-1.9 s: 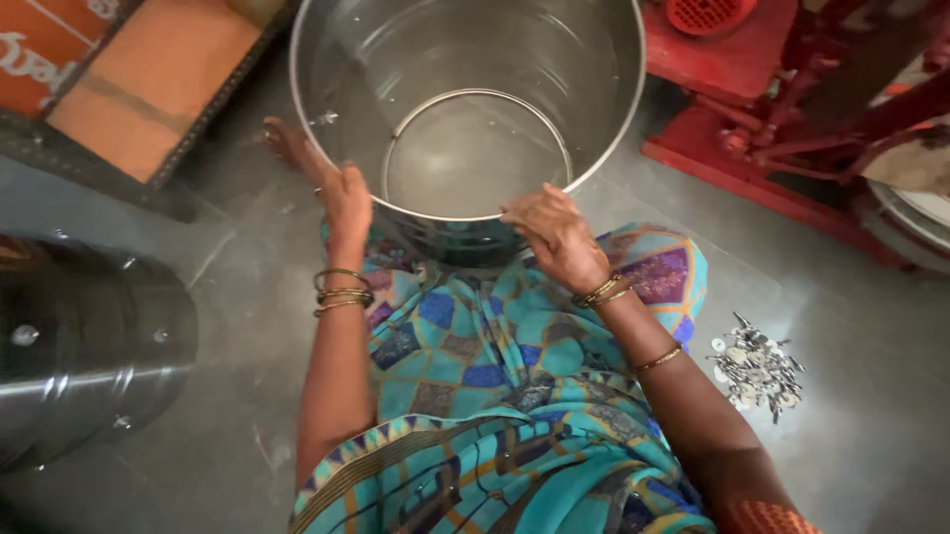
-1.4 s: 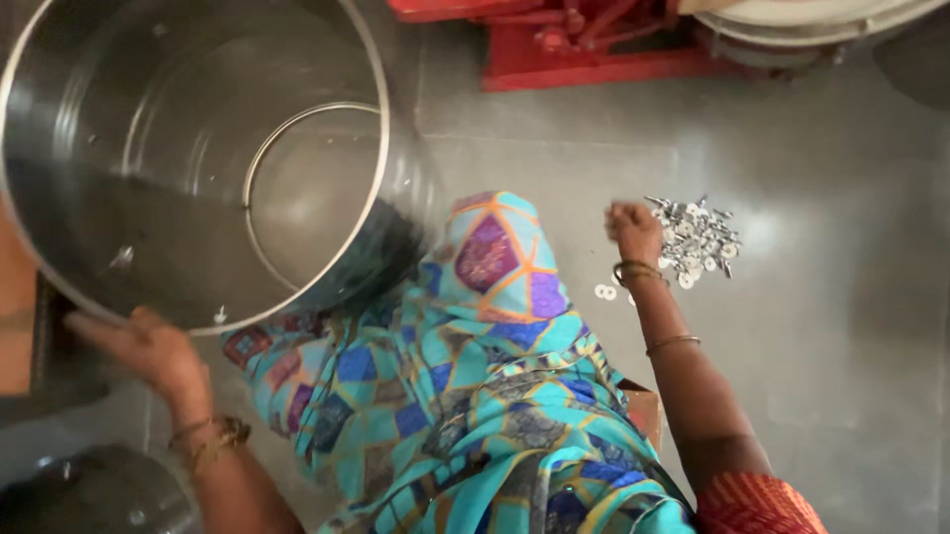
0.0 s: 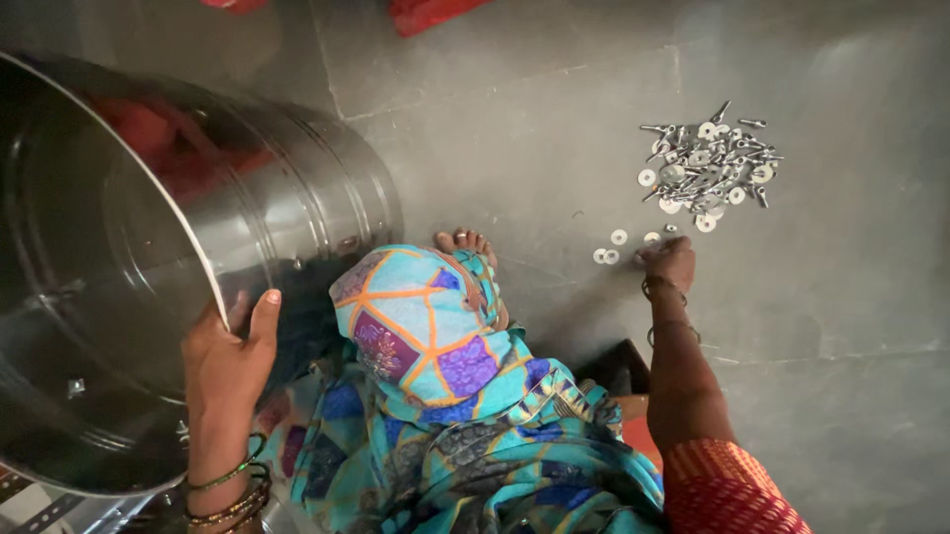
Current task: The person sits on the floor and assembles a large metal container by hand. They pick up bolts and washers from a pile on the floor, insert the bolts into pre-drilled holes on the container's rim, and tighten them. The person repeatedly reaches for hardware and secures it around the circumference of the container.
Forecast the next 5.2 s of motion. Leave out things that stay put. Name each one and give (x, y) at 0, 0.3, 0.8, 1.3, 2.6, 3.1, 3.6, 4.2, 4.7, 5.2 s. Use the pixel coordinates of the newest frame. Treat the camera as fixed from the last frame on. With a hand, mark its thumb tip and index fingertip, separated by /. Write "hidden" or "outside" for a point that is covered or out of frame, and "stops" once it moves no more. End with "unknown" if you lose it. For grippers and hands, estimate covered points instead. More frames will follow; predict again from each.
large open steel drum: (171, 274) (177, 261) (179, 245) (168, 248) (106, 276) (148, 313) stops
steel eye bolt: hidden hidden hidden hidden hidden (410, 364) (328, 469) (290, 495) (299, 463) (302, 459)
flat metal washer: hidden hidden (658, 266) hidden hidden (393, 360) (359, 457) (349, 425) (323, 423) (324, 423)
left hand: (274, 295)/(241, 280) (281, 285)/(243, 271) (288, 275)/(248, 260) (285, 282)/(248, 275) (286, 301)/(251, 280) (313, 471)/(272, 434) (308, 491)/(303, 477) (289, 502)/(281, 485) (270, 505)/(262, 495) (276, 499)/(269, 493)
right hand: (639, 248)/(668, 245) (633, 258)/(654, 263) (668, 262)/(669, 263) (687, 236)/(691, 228) (631, 189)/(631, 183) (402, 376)/(405, 371) (342, 440)/(346, 441) (352, 438)/(349, 418) (329, 437)/(321, 413) (329, 437)/(321, 411)

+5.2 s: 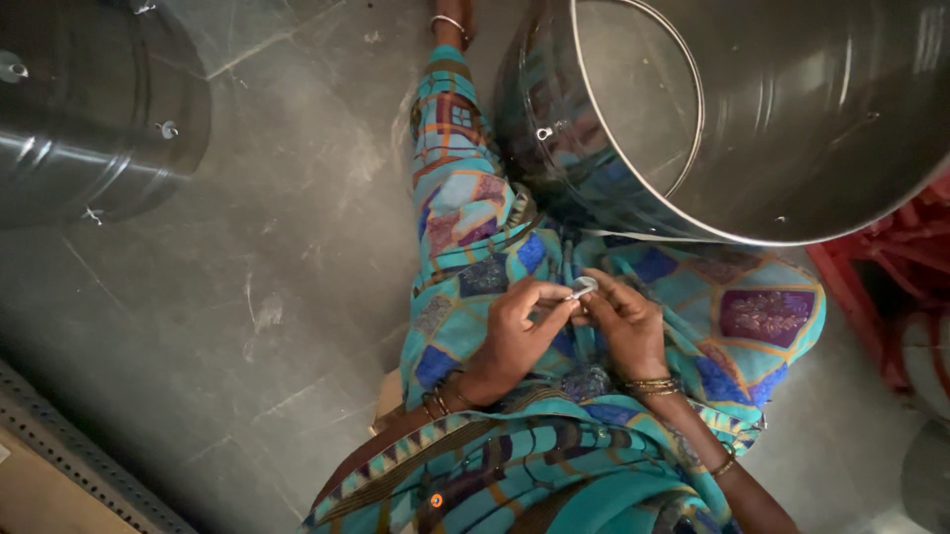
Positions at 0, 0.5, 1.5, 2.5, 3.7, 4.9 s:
large open steel drum: (720, 111) (720, 111) (720, 111) (748, 132) (755, 85) (755, 85)
steel eye bolt: (580, 294) (579, 295) (619, 245) (616, 251) (562, 219) (554, 220)
flat metal washer: (586, 283) (593, 287) (659, 324) hidden (659, 190) hidden
left hand: (574, 303)/(567, 292) (576, 304)/(566, 297) (605, 259)/(600, 255) (608, 257)/(600, 254) (550, 222)/(546, 219) (551, 224)/(553, 245)
right hand: (588, 297)/(586, 273) (591, 301)/(592, 277) (665, 329)/(664, 307) (828, 252)/(841, 254) (655, 198)/(670, 191) (559, 205)/(553, 210)

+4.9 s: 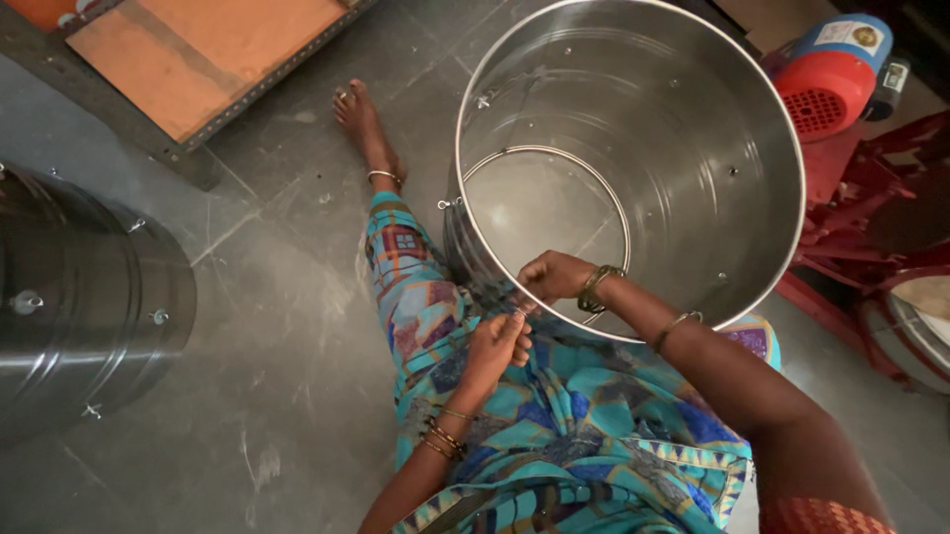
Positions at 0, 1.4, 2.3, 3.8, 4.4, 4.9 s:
right hand: (520, 297)/(516, 302) (517, 300)/(531, 311) (511, 269)/(512, 289) (517, 256)/(515, 271) (515, 264)/(519, 293) (523, 311)/(526, 311)

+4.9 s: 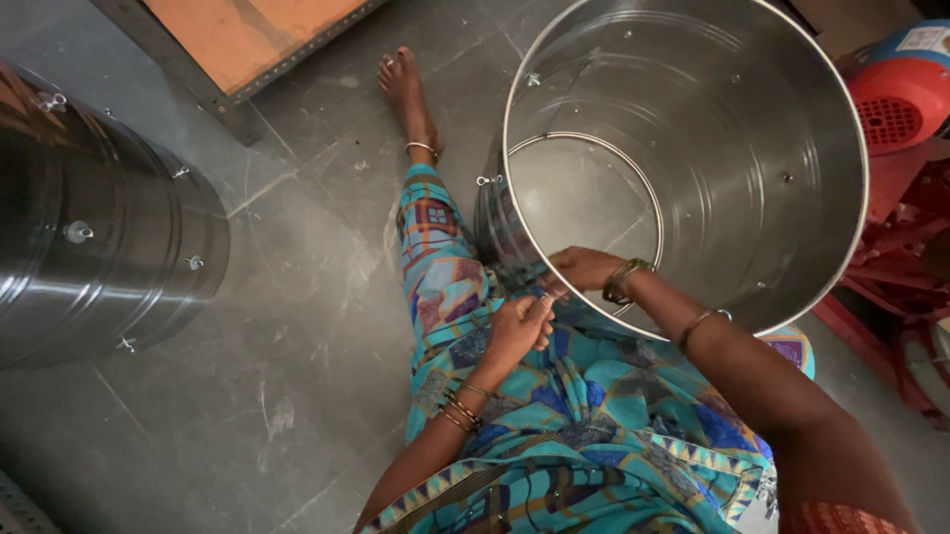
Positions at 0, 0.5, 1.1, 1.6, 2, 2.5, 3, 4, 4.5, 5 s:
steel eye bolt: (548, 295) (547, 295) (545, 295) (546, 295) (547, 296) (545, 297) (545, 293) (542, 297) (541, 179) (541, 179)
left hand: (547, 299)/(549, 319) (547, 298)/(549, 318) (545, 299)/(548, 319) (547, 299)/(549, 317) (547, 299)/(549, 319) (547, 299)/(549, 318) (546, 297)/(546, 316) (543, 301)/(544, 318) (507, 304)/(482, 280) (591, 276)/(509, 240)
right hand: (547, 287)/(549, 288) (540, 256)/(548, 289) (542, 249)/(544, 284) (542, 251)/(547, 288) (540, 250)/(546, 289) (543, 292)/(544, 290) (546, 291)/(545, 288) (544, 293)/(547, 294) (699, 179)/(701, 163) (791, 209)/(817, 161)

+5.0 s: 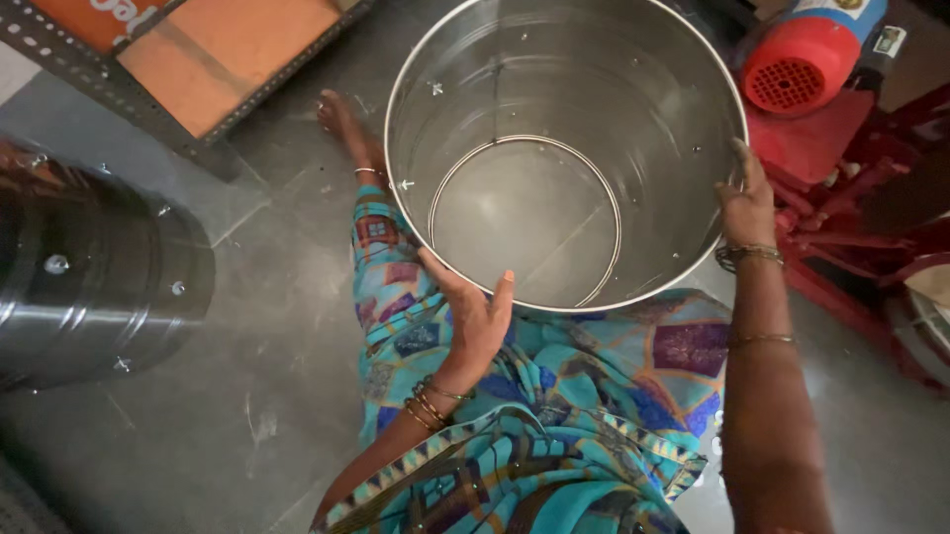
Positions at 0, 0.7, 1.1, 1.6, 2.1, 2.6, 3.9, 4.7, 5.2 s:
large open steel drum: (564, 151) (559, 181) (558, 195) (526, 154) (638, 177) (636, 183) (597, 189) (591, 185) (582, 182)
left hand: (507, 277)/(427, 251) (425, 248)/(381, 186) (405, 191)/(373, 128) (396, 169)/(394, 137) (723, 306)/(716, 247) (686, 303)/(674, 276) (653, 299)/(636, 286) (650, 298)/(632, 284) (646, 299)/(629, 282)
right hand: (720, 189)/(736, 139) (667, 276)/(678, 280) (594, 334)/(614, 328) (639, 368)/(663, 331) (790, 447)/(783, 444) (695, 458)/(697, 454) (693, 472)/(695, 472) (699, 456)/(690, 453) (690, 437)/(693, 440)

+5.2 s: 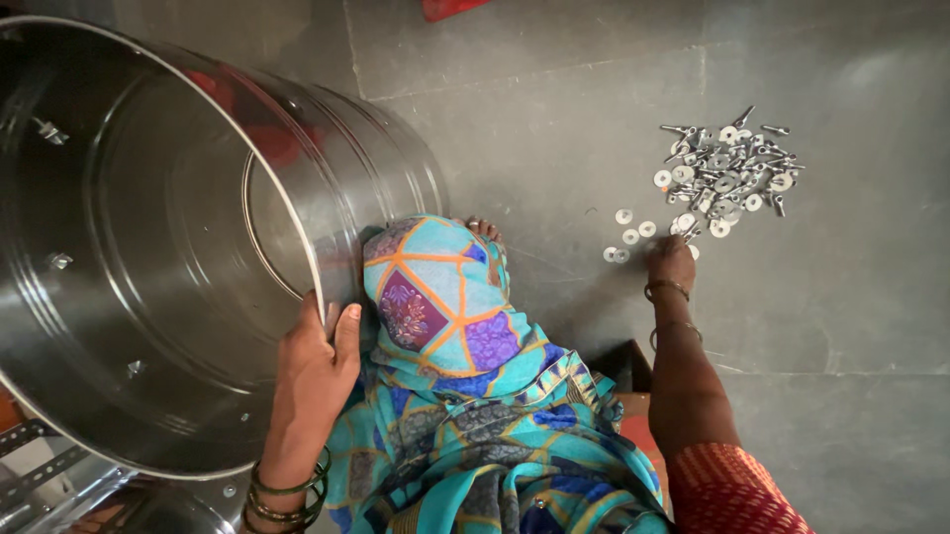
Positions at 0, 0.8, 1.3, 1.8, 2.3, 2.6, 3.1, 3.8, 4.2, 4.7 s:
large open steel drum: (200, 249) (208, 246) (210, 249) (201, 248) (171, 252) (179, 268) (304, 146) stops
steel eye bolt: hidden hidden hidden hidden hidden (572, 194) hidden hidden (325, 446) (302, 423)
flat metal washer: hidden hidden (642, 270) hidden hidden hidden (335, 475) (320, 448) (288, 447) (287, 448)
left hand: (354, 307)/(336, 294) (361, 298)/(345, 289) (363, 298)/(347, 292) (360, 306)/(341, 294) (357, 310)/(340, 298) (320, 351)/(283, 320) (354, 393)/(382, 387) (329, 443)/(338, 429) (298, 442)/(309, 425) (298, 443)/(302, 424)
right hand: (657, 241)/(663, 240) (645, 245)/(655, 243) (642, 254)/(646, 263) (668, 255)/(686, 258) (635, 233)/(639, 232) (584, 194)/(571, 202) (346, 467)/(342, 444) (339, 439)/(336, 414) (320, 452)/(311, 421) (309, 425)/(295, 417)

